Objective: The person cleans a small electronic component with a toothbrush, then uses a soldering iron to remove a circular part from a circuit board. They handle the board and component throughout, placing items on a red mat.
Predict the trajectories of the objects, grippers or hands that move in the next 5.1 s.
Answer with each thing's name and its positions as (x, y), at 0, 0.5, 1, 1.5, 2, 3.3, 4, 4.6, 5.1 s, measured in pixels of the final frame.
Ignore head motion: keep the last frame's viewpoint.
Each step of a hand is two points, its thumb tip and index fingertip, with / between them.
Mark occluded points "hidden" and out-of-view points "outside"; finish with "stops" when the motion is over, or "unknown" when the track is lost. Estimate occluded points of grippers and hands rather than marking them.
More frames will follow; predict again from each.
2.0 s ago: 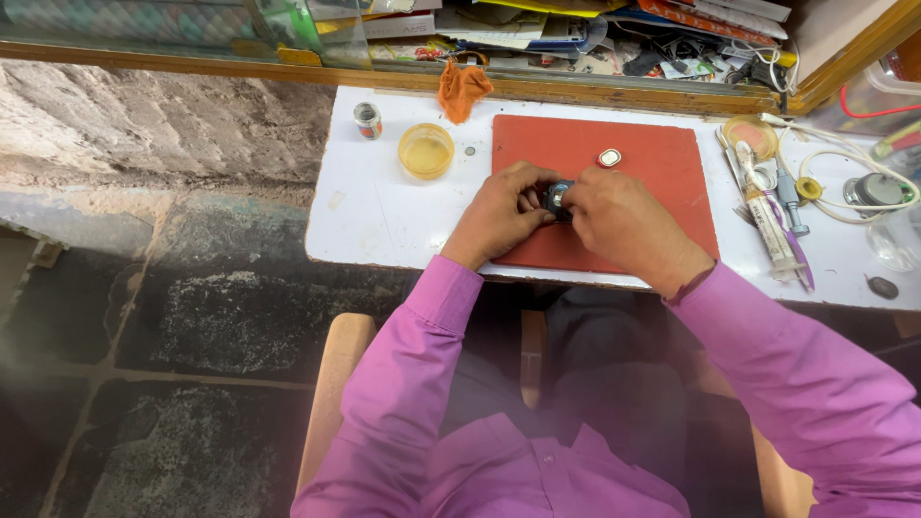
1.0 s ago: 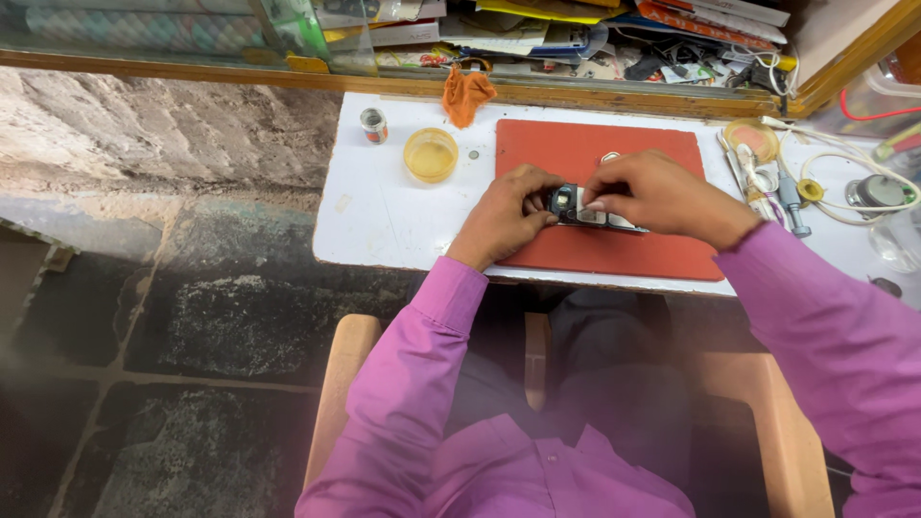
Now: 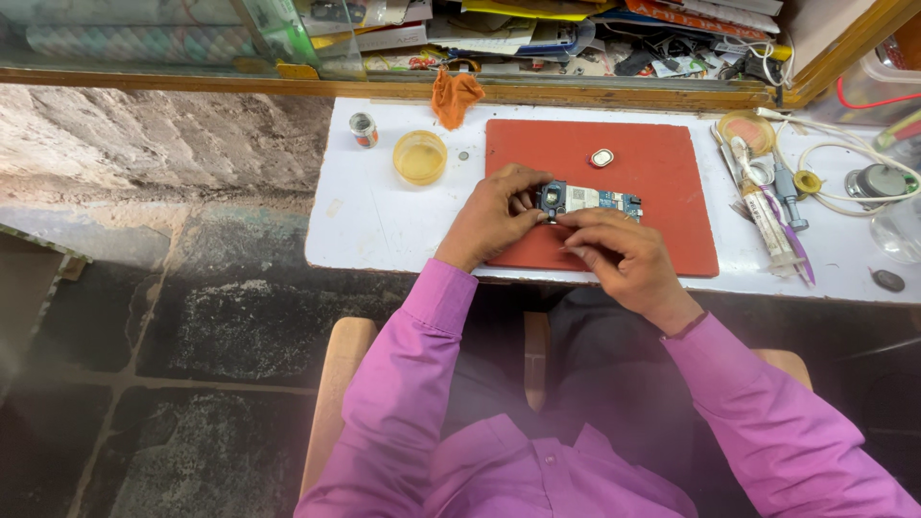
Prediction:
blue phone circuit board: (593, 201) (588, 206) (589, 206) (591, 206) (596, 207) (588, 206) (590, 214) (587, 222) (587, 222)
black plastic speaker housing: (551, 199) (556, 203) (556, 200) (552, 200) (558, 198) (585, 239) (556, 235) (545, 194) (542, 191)
left hand: (540, 217)/(551, 181) (542, 215)/(554, 180) (553, 215)/(555, 183) (549, 229)/(558, 180) (547, 216)/(563, 175) (536, 224)/(551, 198) (571, 261)/(551, 243) (526, 210)/(528, 202) (528, 208)/(527, 197)
right hand: (579, 247)/(571, 241) (603, 217)/(599, 211) (604, 215)/(602, 210) (724, 189)/(732, 187) (665, 201)/(671, 181) (599, 240)/(601, 221) (593, 241)/(611, 206) (605, 217)/(608, 207) (584, 200)/(593, 199)

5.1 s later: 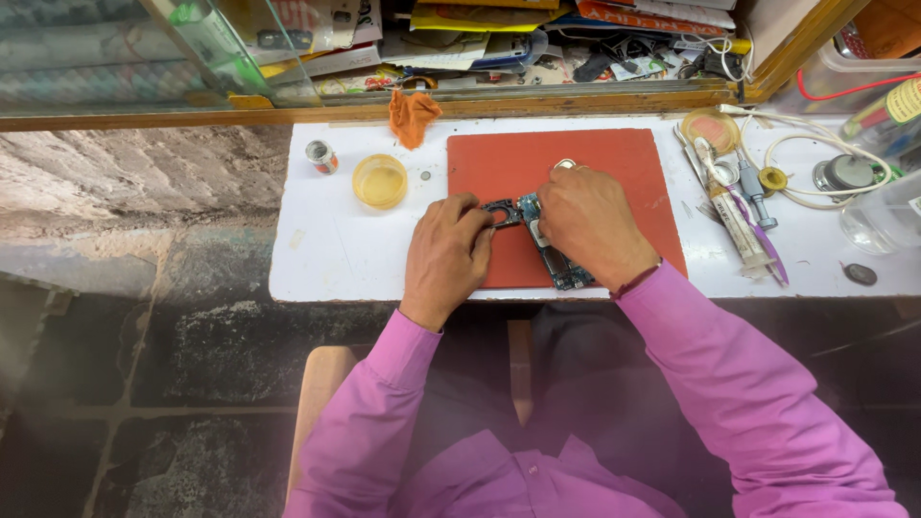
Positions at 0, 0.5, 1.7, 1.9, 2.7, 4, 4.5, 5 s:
small white oval speaker: (564, 164) (564, 164) (564, 164) (564, 164) (579, 196) (230, 257) (258, 207) (375, 83)
left hand: (490, 231)/(488, 220) (492, 228)/(488, 209) (551, 290)/(531, 244) (549, 287)/(534, 245) (545, 285)/(529, 243) (230, 255)/(224, 256) (257, 210)/(249, 201) (363, 75)/(354, 65)
right hand: (550, 217)/(559, 215) (674, 189)/(677, 185) (627, 191)/(633, 189) (707, 197)/(713, 194) (581, 203)/(573, 186) (836, 293)/(835, 284) (839, 294)/(831, 293) (839, 289)/(832, 290)

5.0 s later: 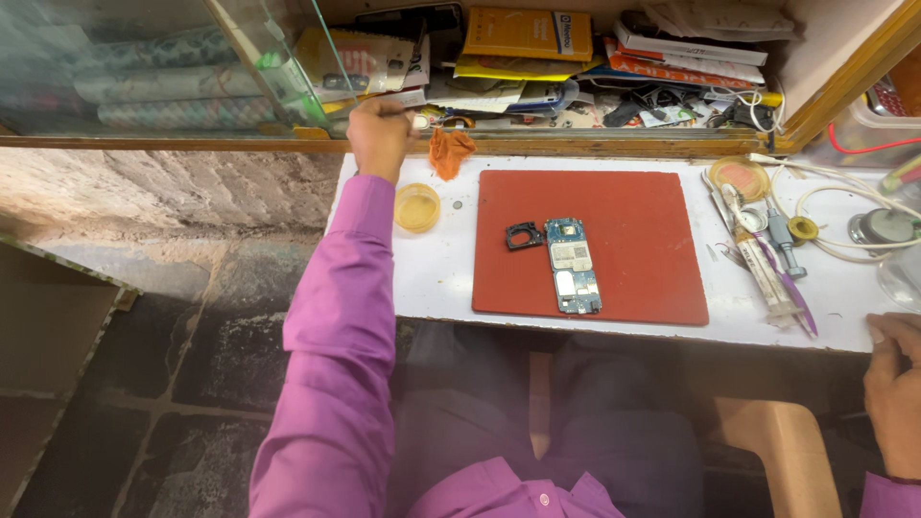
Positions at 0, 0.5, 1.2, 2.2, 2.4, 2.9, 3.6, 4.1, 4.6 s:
small black oval speaker: hidden hidden (594, 265) (611, 260) (593, 265) (586, 281) (556, 243) (554, 244) (559, 252)
left hand: (409, 115)/(401, 107) (418, 207)/(419, 201) (582, 269)/(583, 254) (596, 271)/(592, 262) (590, 263)/(589, 259) (578, 285)/(579, 275) (554, 251)/(554, 236) (554, 254)/(560, 225) (551, 258)/(560, 232)
right hand: (882, 343)/(875, 344) (871, 333)/(879, 319) (596, 276)/(616, 232) (615, 277)/(624, 246) (620, 276)/(619, 250) (602, 281)/(596, 280) (685, 269)/(686, 271) (601, 255)/(601, 244) (578, 250)/(574, 257)

